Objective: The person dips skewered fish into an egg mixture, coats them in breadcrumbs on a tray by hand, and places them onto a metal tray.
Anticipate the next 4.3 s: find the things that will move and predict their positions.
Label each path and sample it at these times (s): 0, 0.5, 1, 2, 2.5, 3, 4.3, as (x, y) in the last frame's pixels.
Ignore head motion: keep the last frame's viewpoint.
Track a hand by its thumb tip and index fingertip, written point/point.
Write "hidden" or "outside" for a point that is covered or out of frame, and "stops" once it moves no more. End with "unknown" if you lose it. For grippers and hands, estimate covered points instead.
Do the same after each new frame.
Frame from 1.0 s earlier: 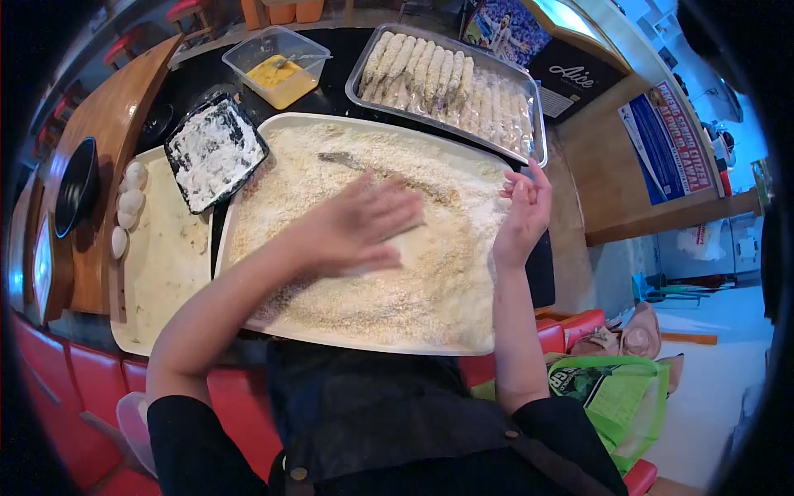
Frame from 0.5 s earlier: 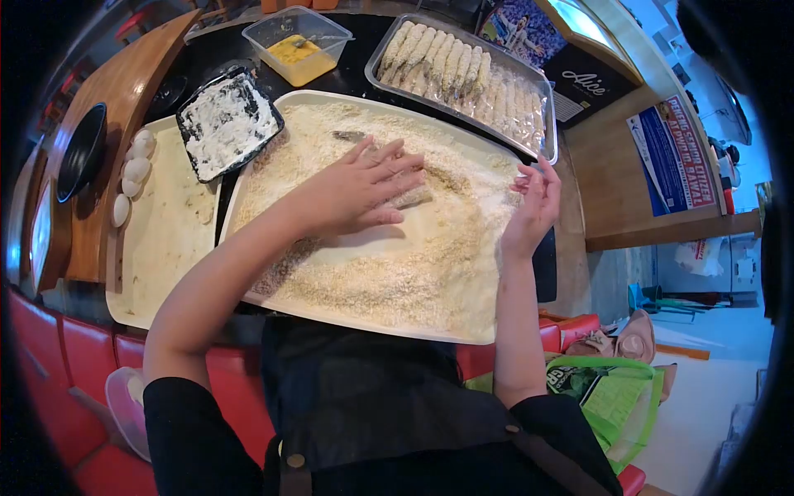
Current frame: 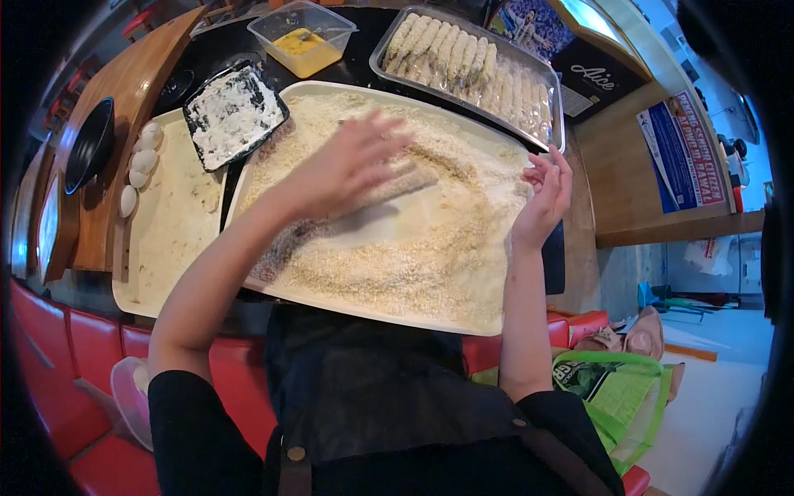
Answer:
breadcrumb-coated fish stick: (390, 192) (387, 191) (411, 187) (475, 104) (496, 78) (497, 75) (507, 73)
breadcrumb-coated fish stick: (416, 148) (416, 148) (416, 148) (416, 148) (416, 148) (416, 148) (425, 197)
left hand: (393, 178)/(409, 137) (365, 209)/(374, 172) (413, 193)/(410, 176) (523, 63)/(507, 53) (417, 47)/(406, 42) (366, 133)/(377, 113) (437, 219)/(443, 171)
right hand: (555, 167)/(548, 146) (460, 174)/(457, 163) (517, 161)/(516, 150) (522, 164)/(524, 147) (548, 51)/(539, 50) (522, 30)/(513, 25) (525, 132)/(520, 114)

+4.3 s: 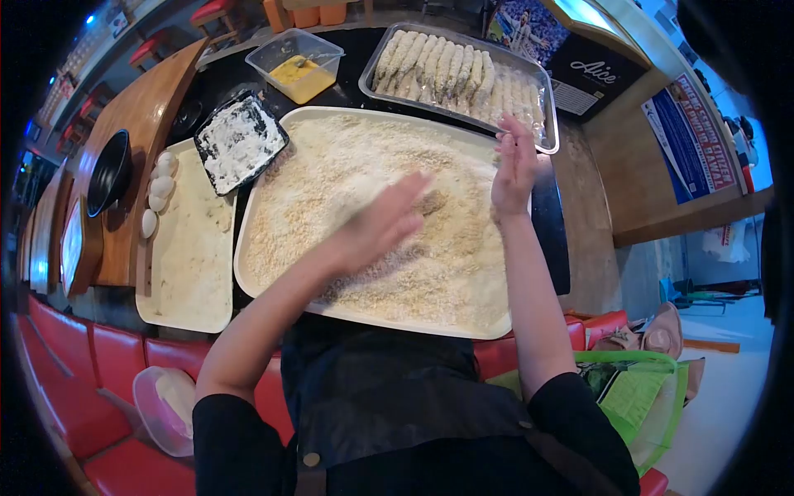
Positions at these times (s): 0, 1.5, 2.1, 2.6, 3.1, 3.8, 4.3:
breadcrumb-coated fish stick: (416, 207) hidden hidden hidden hidden (394, 181) hidden
left hand: (425, 227)/(431, 181) (460, 251)/(469, 201) (421, 209)/(434, 169) (453, 253)/(465, 203) (437, 243)/(451, 196) (393, 169)/(401, 133) (428, 226)/(445, 182)
right hand: (509, 134)/(503, 117) (515, 133)/(510, 116) (520, 135)/(515, 116) (520, 134)/(516, 116) (522, 135)/(519, 115) stops

